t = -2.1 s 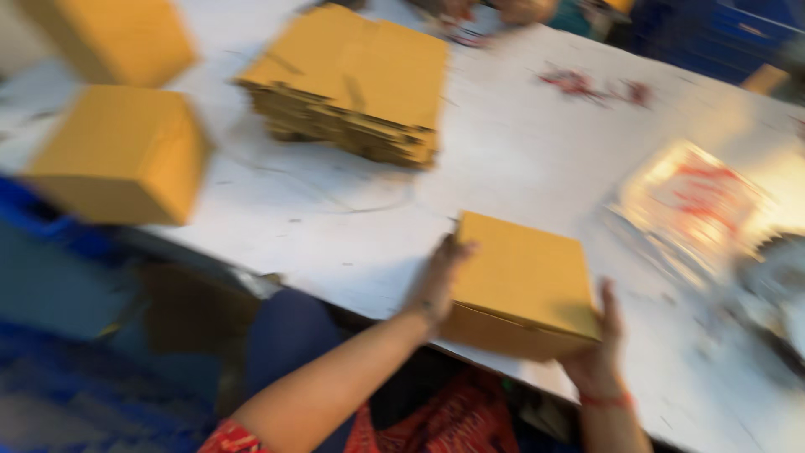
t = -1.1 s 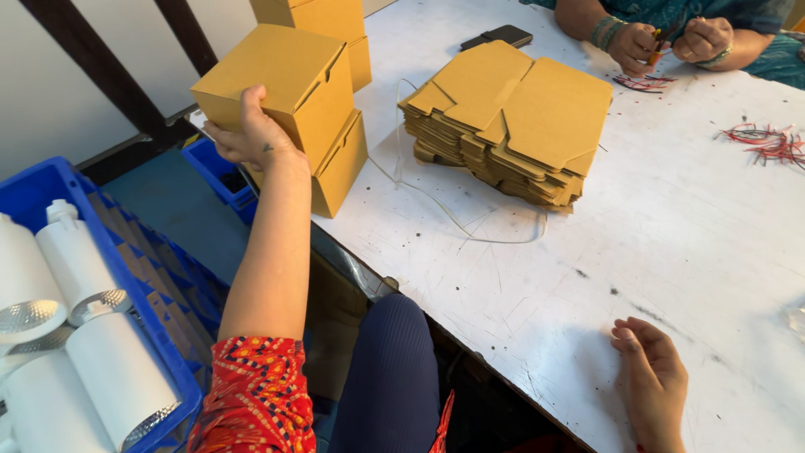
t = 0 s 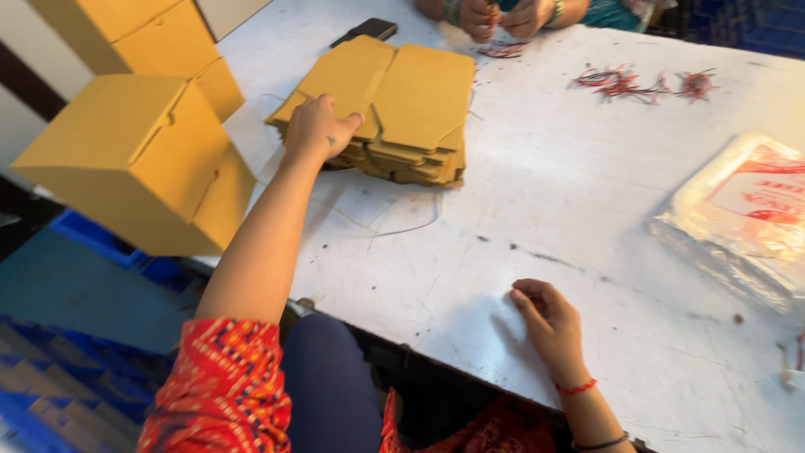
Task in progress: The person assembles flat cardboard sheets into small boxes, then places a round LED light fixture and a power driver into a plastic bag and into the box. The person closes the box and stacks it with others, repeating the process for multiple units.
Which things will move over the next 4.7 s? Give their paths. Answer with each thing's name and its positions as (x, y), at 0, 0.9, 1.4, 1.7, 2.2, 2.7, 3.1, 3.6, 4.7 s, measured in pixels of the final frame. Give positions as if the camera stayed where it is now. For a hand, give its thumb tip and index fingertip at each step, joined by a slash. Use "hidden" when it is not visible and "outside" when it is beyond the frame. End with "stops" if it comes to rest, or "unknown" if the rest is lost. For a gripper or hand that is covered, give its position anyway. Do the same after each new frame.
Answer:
foldable brown cardboard box: (380, 91) (495, 173) (623, 263) (665, 215) (727, 250) (638, 246) (647, 254) (651, 240) (666, 273)
right hand: (518, 295)/(518, 286) (547, 285)/(545, 275) (607, 291)/(652, 217) (744, 291)/(771, 278) outside (693, 251)/(747, 226) (690, 285)/(716, 292) (618, 319)/(649, 287) outside

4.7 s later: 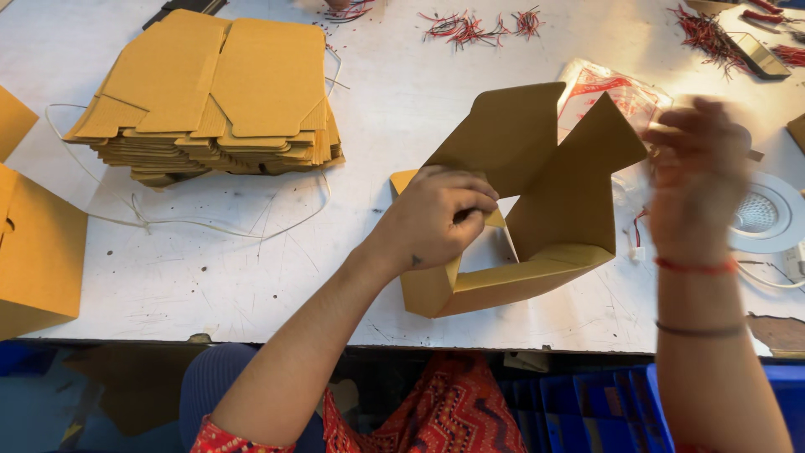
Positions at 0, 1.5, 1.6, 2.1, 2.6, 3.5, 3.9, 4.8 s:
foldable brown cardboard box: (516, 214) (472, 190) (466, 187) (479, 193) (471, 213) (461, 266) (464, 306) (422, 216)
left hand: (477, 217)/(489, 193) (426, 186)/(414, 118) (426, 183)/(412, 118) (420, 173)/(409, 120) (401, 172)/(422, 147) (442, 264)/(419, 204) (429, 245)/(399, 220) (409, 279)/(359, 198)
right hand: (717, 115)/(672, 118) (450, 255)/(467, 198) (443, 247)/(465, 189) (570, 130)/(567, 106) (529, 162)/(522, 158) (467, 254)/(473, 209) (530, 248)/(509, 236) (487, 229)/(505, 193)

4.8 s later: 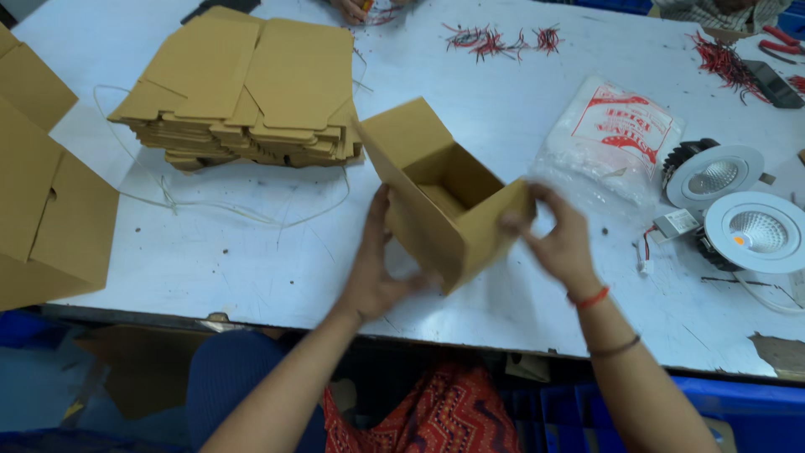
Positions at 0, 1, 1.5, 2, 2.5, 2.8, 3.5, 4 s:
foldable brown cardboard box: (447, 208) (461, 268) (459, 268) (466, 271) (476, 279) (475, 280) (473, 284) (465, 267)
left hand: (434, 265)/(389, 187) (391, 248)/(401, 265) (394, 244)/(405, 260) (398, 245)/(403, 266) (405, 250)/(406, 272) (405, 249)/(405, 270) (406, 245)/(412, 262) (404, 242)/(410, 258)
right hand: (507, 224)/(526, 191) (450, 328)/(427, 293) (456, 315)/(438, 309) (462, 320)/(441, 298) (502, 314)/(499, 310) (491, 319)/(480, 315) (473, 308)/(476, 309) (485, 279)/(490, 279)

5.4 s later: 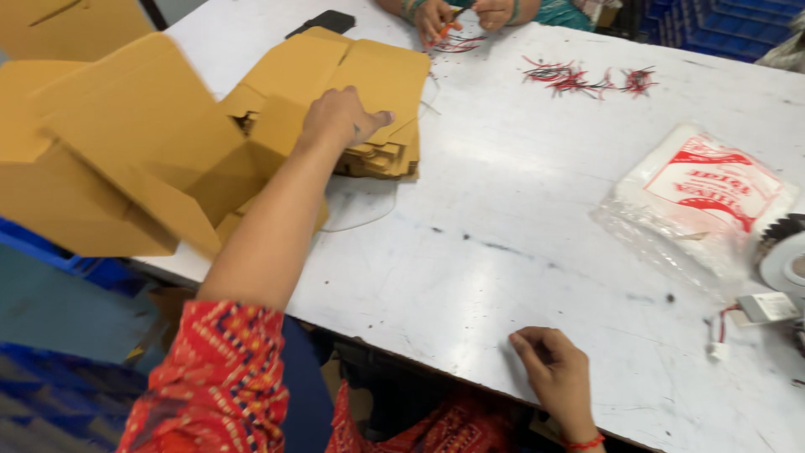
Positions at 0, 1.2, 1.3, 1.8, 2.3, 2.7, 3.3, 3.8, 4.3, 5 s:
foldable brown cardboard box: (337, 82) (327, 31) (378, 41) (532, 127) (532, 127) (532, 127) (532, 127) (526, 122) (540, 152) (561, 189)
left hand: (390, 120)/(355, 108) (401, 94)/(419, 46) (418, 93)/(439, 21) (500, 230)/(509, 168) (515, 196)/(495, 153) (504, 243)/(488, 205) (483, 181)/(451, 152) (494, 154)/(464, 125) (493, 223)/(477, 177) (526, 177)/(514, 165)
right hand: (516, 340)/(520, 337) (520, 333)/(522, 332) (519, 334)/(522, 331) (516, 335)/(521, 335) (515, 328)/(520, 333) (513, 328)/(517, 328) (556, 184)/(579, 176) (574, 157)/(602, 161) (567, 209)/(591, 196) (591, 268)/(641, 214)

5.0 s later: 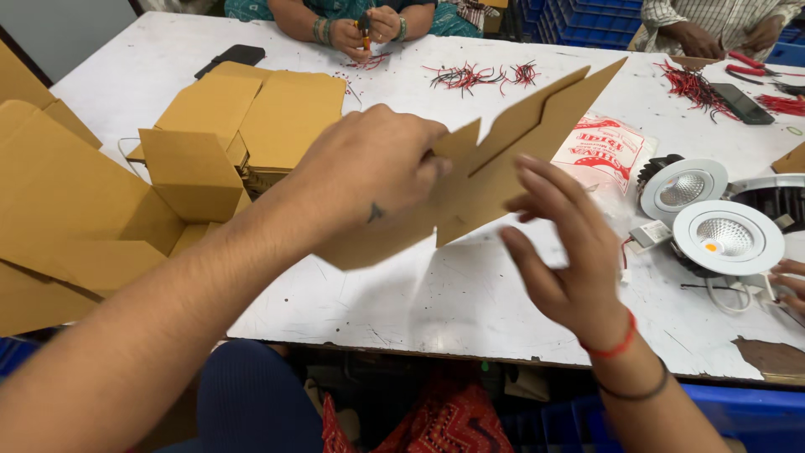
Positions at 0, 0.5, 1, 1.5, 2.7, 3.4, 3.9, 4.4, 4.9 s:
foldable brown cardboard box: (472, 170) (473, 202) (455, 179) (482, 187) (468, 215) (470, 213) (467, 237) (464, 268) (453, 215)
left hand: (443, 166)/(431, 159) (441, 188)/(461, 195) (300, 68)/(332, 117) (427, 153)/(391, 110) (450, 211)/(439, 190) (428, 196)/(421, 163) (417, 187)/(428, 187) (444, 257)/(417, 194) (424, 272)/(394, 258)
right hand: (510, 230)/(532, 176) (471, 225)/(476, 203) (564, 186)/(576, 161) (540, 189)/(589, 182) (447, 263)/(454, 231) (526, 142)/(503, 135) (517, 202)/(504, 198) (484, 250)/(491, 206) (493, 294)/(503, 294)

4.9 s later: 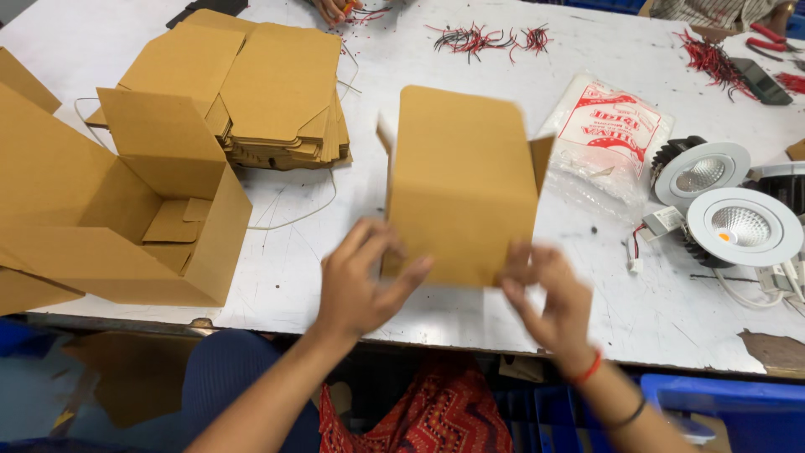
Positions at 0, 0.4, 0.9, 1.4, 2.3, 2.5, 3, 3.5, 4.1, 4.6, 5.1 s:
foldable brown cardboard box: (462, 195) (421, 218) (294, 201) stops
clear plastic bag: hidden hidden hidden hidden (471, 237) (441, 261) (429, 245) (432, 246) (451, 222) (459, 226) (443, 243)
left hand: (429, 260)/(395, 242) (338, 254)/(311, 236) (283, 266)/(199, 240) (489, 371)/(483, 319) (437, 235)/(438, 192) (511, 249)/(493, 208) (491, 220)/(489, 209) (504, 242)/(511, 220) (482, 228)/(476, 232) (442, 197)/(439, 200) (475, 240)/(474, 226)
right hand: (502, 284)/(514, 284) (530, 290)/(527, 277) (394, 293)/(396, 248) (584, 190)/(606, 176) (523, 227)/(551, 214) (513, 247)/(519, 241) (507, 225)/(505, 221) (528, 231)/(521, 224) (488, 248)/(503, 264) (523, 221)/(530, 239) (678, 237)/(730, 238)

